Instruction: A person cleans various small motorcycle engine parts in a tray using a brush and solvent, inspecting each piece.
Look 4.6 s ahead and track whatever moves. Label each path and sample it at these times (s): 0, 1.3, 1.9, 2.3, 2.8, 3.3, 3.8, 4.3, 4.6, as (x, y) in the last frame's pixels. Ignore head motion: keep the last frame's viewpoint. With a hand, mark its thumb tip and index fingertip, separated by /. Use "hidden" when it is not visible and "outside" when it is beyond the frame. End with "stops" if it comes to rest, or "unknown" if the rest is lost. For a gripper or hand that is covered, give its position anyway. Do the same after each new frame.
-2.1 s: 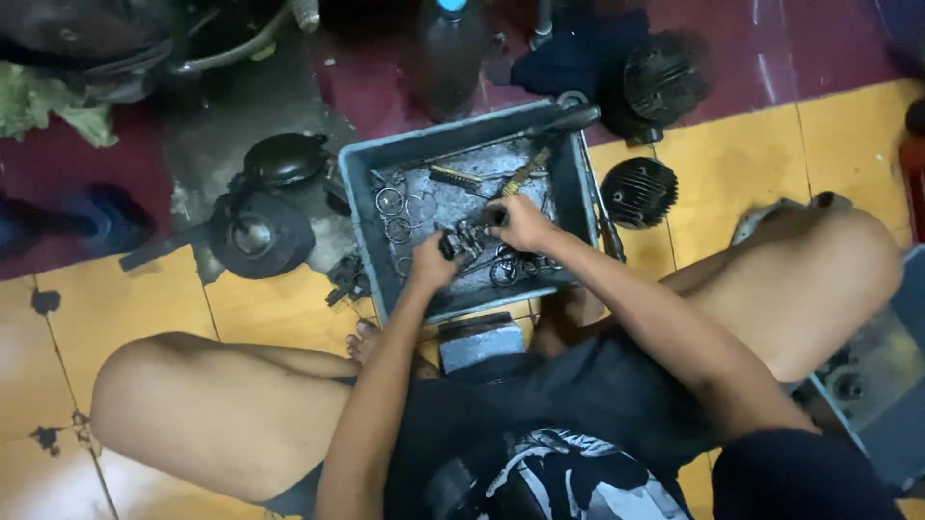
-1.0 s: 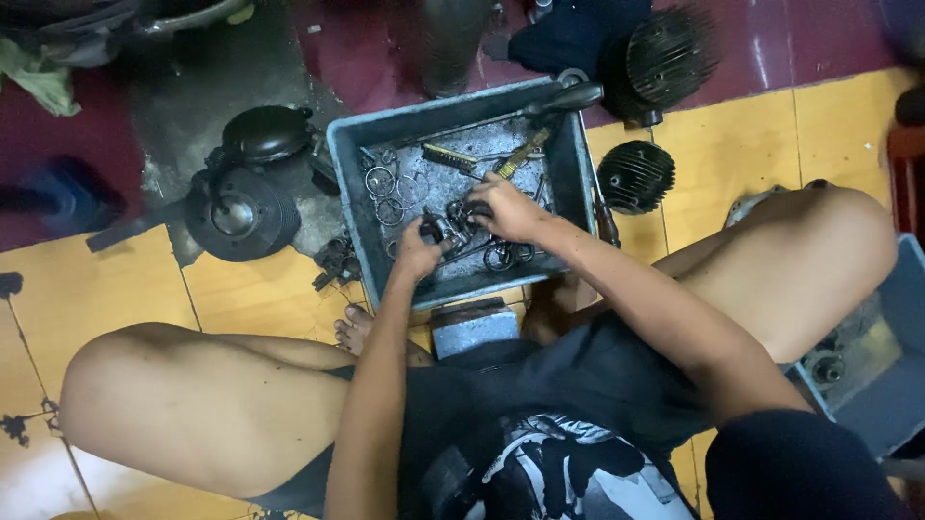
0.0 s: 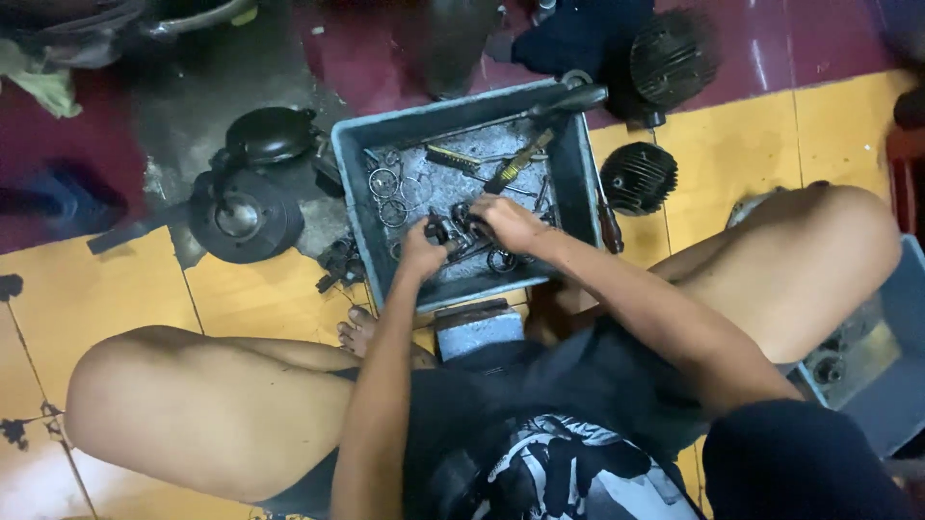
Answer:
left hand: (451, 247)/(441, 228) (448, 247)/(439, 230) (451, 245)/(425, 213) (445, 247)/(422, 213) (449, 244)/(429, 215) (449, 245)/(420, 214) (445, 242)/(412, 216) (437, 250)/(424, 226) (436, 251)/(411, 222)
right hand: (473, 226)/(471, 223) (480, 253)/(476, 215) (456, 249)/(456, 212) (460, 242)/(465, 221) (458, 241)/(464, 225) (459, 224)/(469, 195) (424, 178)/(425, 167) (426, 177)/(431, 182) (428, 176)/(429, 179)

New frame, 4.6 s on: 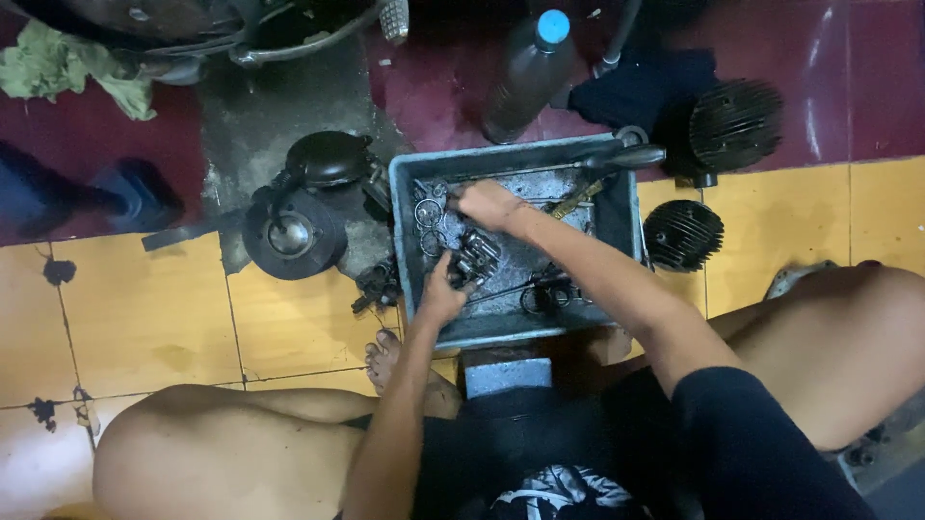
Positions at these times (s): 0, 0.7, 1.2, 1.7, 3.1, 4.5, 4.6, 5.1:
long black-handled screwdriver: (596, 162) (596, 162) (596, 162) (596, 162) (596, 162) (600, 150) (620, 153) (613, 229)
left hand: (472, 287)/(449, 255) (474, 279)/(457, 245) (478, 275)/(453, 242) (479, 279)/(471, 255) (481, 274)/(464, 249) (478, 282)/(465, 246) (479, 282)/(458, 241) (479, 276)/(461, 237)
right hand: (471, 212)/(472, 215) (491, 252)/(495, 236) (486, 245)/(494, 237) (527, 227)/(528, 225) (568, 273)/(570, 262) (638, 125)/(667, 111) (663, 126)/(708, 99) (655, 225)/(678, 164)

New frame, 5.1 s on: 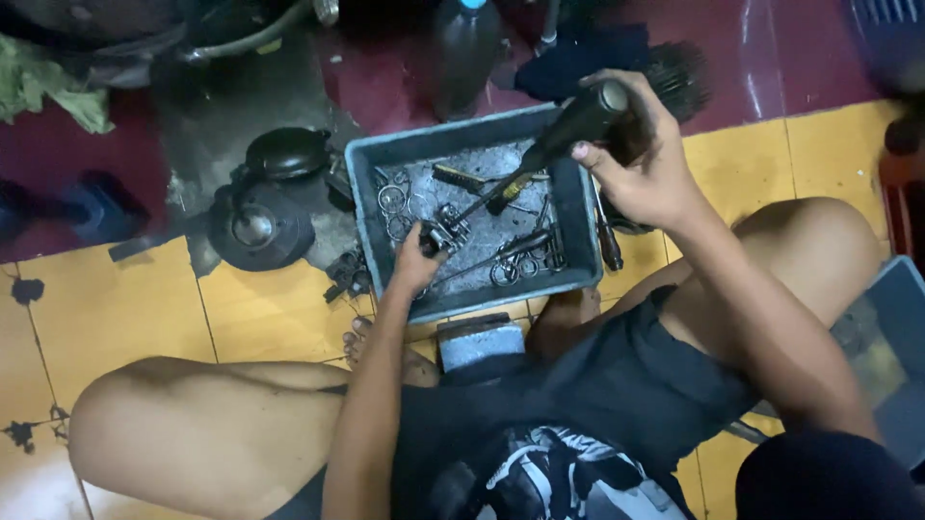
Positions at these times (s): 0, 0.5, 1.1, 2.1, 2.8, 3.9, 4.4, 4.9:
long black-handled screwdriver: (535, 159) (538, 164) (513, 198) (505, 219) (503, 209) (500, 207) stops
right hand: (571, 150)/(583, 92) (582, 158)/(590, 94) (567, 197)/(559, 127) (519, 238)/(490, 182) (508, 224)/(498, 168) (507, 229)/(549, 183) (514, 225)/(533, 167) (523, 215)/(493, 174)

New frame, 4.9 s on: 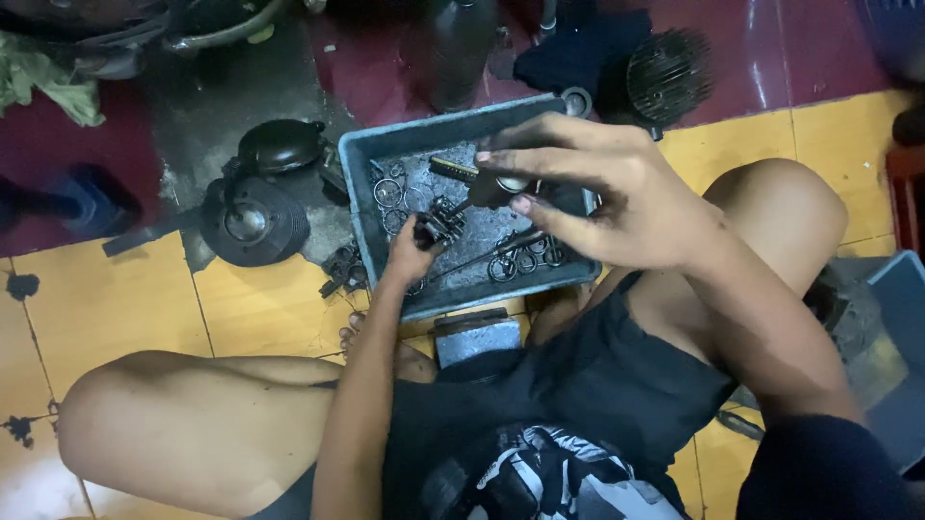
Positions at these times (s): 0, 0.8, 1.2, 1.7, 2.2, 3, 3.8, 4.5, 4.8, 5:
right hand: (515, 207)/(483, 163) (498, 207)/(545, 166) (520, 218)/(490, 184) (525, 211)/(496, 176) (538, 198)/(512, 170) (542, 194)/(514, 166) (547, 198)/(521, 169) stops

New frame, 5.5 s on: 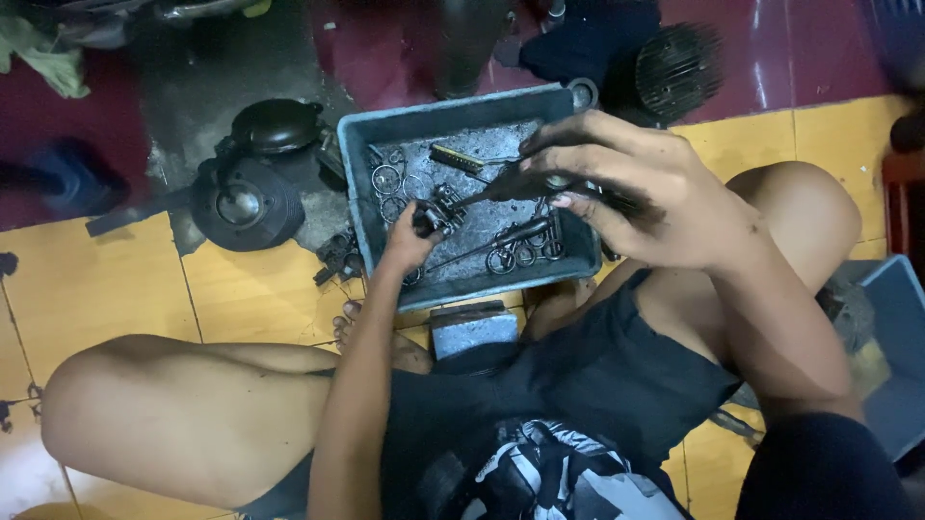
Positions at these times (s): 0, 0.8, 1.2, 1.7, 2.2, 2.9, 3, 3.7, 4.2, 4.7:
right hand: (562, 196)/(536, 167) (563, 185)/(542, 152) (569, 190)/(546, 157) (565, 197)/(539, 165) (561, 198)/(538, 169) (512, 220)/(517, 162) (512, 202)/(506, 153) (529, 214)/(505, 147) (544, 225)/(525, 156) (541, 223)/(532, 157)

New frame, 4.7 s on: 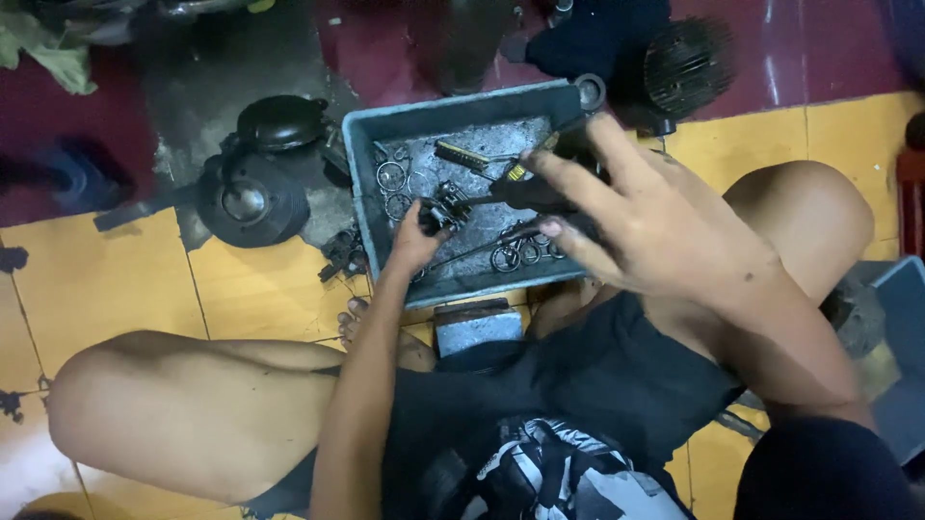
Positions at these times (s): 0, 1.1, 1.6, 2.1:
right hand: (546, 222)/(539, 156) (535, 221)/(548, 158) (523, 212)/(548, 167) (535, 214)/(582, 168)

